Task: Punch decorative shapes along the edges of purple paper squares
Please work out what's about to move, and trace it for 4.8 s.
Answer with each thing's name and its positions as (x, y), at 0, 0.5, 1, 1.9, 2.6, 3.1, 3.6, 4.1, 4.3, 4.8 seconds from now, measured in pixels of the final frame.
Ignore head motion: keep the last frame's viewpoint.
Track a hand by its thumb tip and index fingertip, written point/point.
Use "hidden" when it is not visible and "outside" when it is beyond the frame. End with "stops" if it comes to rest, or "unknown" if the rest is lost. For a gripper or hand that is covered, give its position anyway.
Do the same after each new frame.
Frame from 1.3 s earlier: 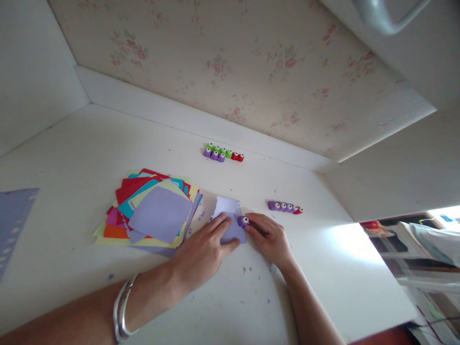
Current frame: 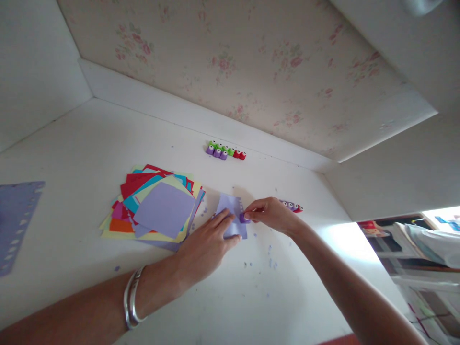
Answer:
purple craft punch: (244, 218) (245, 218) (250, 224) (269, 199) hidden hidden (268, 202) stops
purple craft punch: (224, 154) (224, 154) (224, 154) (224, 154) (224, 154) (226, 162) (253, 213) (254, 216) (254, 217) (252, 220)
left hand: (228, 244)/(241, 238) (222, 242)/(241, 238) (222, 241)/(241, 237) (223, 241)/(241, 237) (227, 241)/(239, 230) (230, 242)/(235, 227) (226, 240)/(238, 233) (226, 238)/(244, 231) stops
right hand: (247, 215)/(245, 217) (246, 216)/(246, 218) (256, 220)/(252, 224) (275, 203)/(266, 193) (242, 181)/(234, 168) (228, 165)/(224, 162) (257, 218)/(254, 207) (255, 221)/(253, 210) (255, 222)/(252, 212) (253, 225)/(250, 212)

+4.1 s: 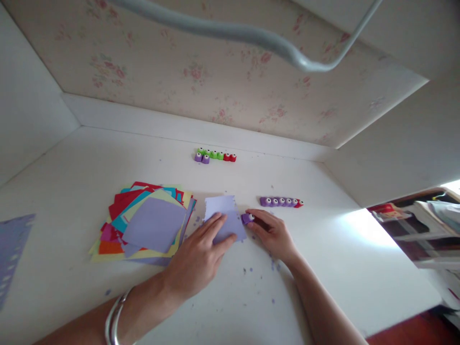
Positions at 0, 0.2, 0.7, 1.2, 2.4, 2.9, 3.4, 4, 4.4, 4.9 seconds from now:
purple craft punch: (247, 218) (245, 220) (244, 223) (240, 226) (239, 225) (240, 226) (239, 225) (258, 206) (254, 202) (256, 202)
right hand: (249, 224)/(246, 213) (249, 225)/(245, 214) (247, 228)/(243, 215) (243, 231)/(240, 218) (242, 224)/(241, 224) (241, 226)/(244, 225) (239, 227)/(235, 221) (261, 208)/(253, 207) (258, 204)/(249, 205) (254, 205)/(246, 194)

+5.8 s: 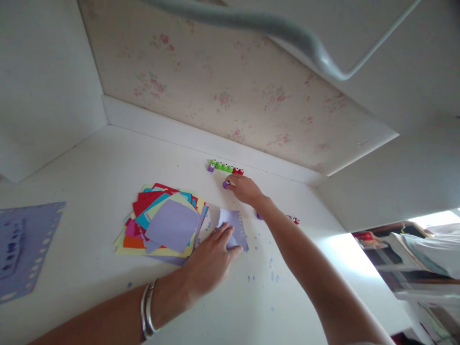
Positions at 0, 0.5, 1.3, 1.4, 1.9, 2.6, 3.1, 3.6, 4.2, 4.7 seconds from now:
purple craft punch: (226, 184) (253, 229) (256, 231) (256, 232) (254, 233) (247, 236) stops
left hand: (230, 257)/(241, 249) (227, 254)/(243, 249) (225, 249)/(246, 246) (225, 249)/(246, 246) (223, 251)/(246, 247) (225, 252)/(244, 246) (236, 256)/(243, 248) stops
right hand: (228, 186)/(226, 184) (258, 233)/(254, 223) (259, 237)/(256, 226) (259, 237)/(255, 226) (258, 238)/(254, 227) (250, 243)/(246, 230) (259, 236)/(256, 226) (252, 243)/(247, 233) (256, 238)/(249, 229) (250, 240)/(243, 234)

